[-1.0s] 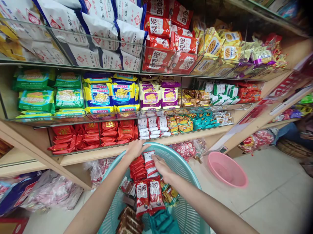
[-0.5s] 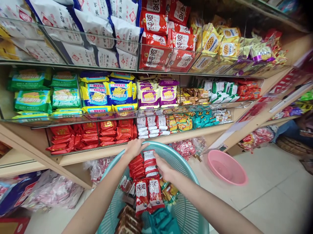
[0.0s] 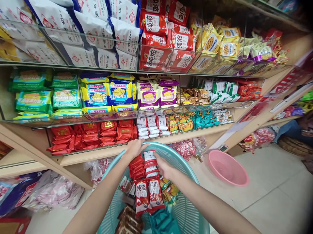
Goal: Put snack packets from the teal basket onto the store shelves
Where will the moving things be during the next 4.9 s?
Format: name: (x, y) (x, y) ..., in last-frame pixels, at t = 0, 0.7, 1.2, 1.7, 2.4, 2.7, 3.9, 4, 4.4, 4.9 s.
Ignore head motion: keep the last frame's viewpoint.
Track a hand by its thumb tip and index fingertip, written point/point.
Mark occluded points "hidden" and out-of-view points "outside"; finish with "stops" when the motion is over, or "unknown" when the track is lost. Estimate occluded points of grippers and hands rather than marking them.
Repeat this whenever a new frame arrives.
teal plastic basket: (154, 200) (149, 195) (150, 196) (149, 196) (149, 197) (149, 197) (152, 175) (151, 172) (151, 167) (150, 168)
right hand: (153, 150)/(148, 158) (189, 160)/(183, 156) (182, 174)/(172, 163) (174, 175)/(161, 171) (164, 168)/(159, 167) (173, 172)/(166, 170) (198, 143)/(193, 142) (198, 127)/(195, 126) (194, 114)/(193, 116) (192, 113)/(191, 114)

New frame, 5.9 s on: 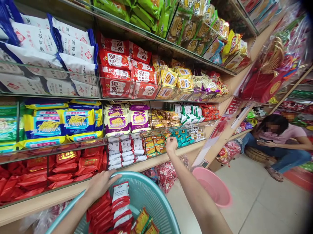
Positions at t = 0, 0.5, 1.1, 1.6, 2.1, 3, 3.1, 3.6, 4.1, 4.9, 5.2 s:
teal plastic basket: (120, 216) (118, 222) outside outside outside outside outside outside outside outside outside
yellow and green snack packet: hidden (169, 138) (169, 194) (147, 219) (144, 222) (144, 222) (144, 222) (153, 216) stops
right hand: (169, 137)/(168, 138) (173, 137)/(173, 139) (179, 191)/(181, 194) (152, 218)/(156, 219) (153, 222)/(155, 223) (154, 220)/(153, 227) (154, 219)/(152, 226) (137, 218)/(136, 220) outside/(133, 226) outside/(135, 226) outside/(136, 225)

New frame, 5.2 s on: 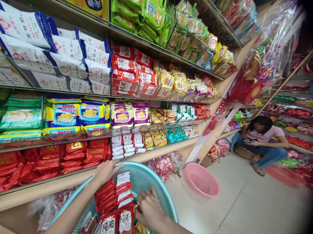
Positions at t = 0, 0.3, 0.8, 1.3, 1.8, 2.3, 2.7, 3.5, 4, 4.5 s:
teal plastic basket: (120, 211) (120, 207) (123, 196) (123, 191) (123, 191) (124, 192) (124, 196) outside outside outside
brown and gold snack packet: hidden hidden hidden (167, 112) (167, 111) (175, 111) (179, 116) (125, 190) outside outside
right hand: (138, 210)/(137, 203) (138, 210)/(138, 202) (166, 137)/(163, 136) (171, 110)/(166, 109) (170, 111)/(166, 112) (176, 109)/(175, 111) (182, 111)/(180, 112) (135, 180)/(141, 182) outside outside

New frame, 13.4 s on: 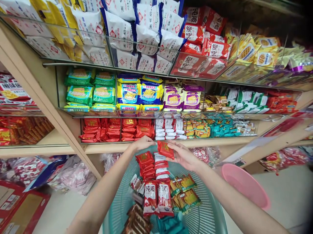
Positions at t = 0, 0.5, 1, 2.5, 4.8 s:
teal plastic basket: (162, 197) (163, 195) (161, 193) (162, 196) (167, 150)
small red snack packet: (166, 150) (150, 156) (144, 155) (143, 158) hidden
right hand: (167, 145)/(168, 141) (149, 151)/(151, 148) (145, 153)/(146, 150) (144, 166)/(144, 153) unknown

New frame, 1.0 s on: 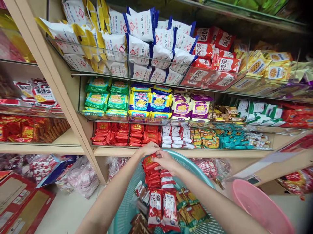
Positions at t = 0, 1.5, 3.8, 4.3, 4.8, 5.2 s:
teal plastic basket: (167, 203) (168, 206) (174, 157) stops
left hand: (159, 151)/(162, 153) (163, 150)/(161, 153) (167, 149)/(157, 150) stops
right hand: (152, 158)/(153, 156) (151, 172)/(151, 159) unknown

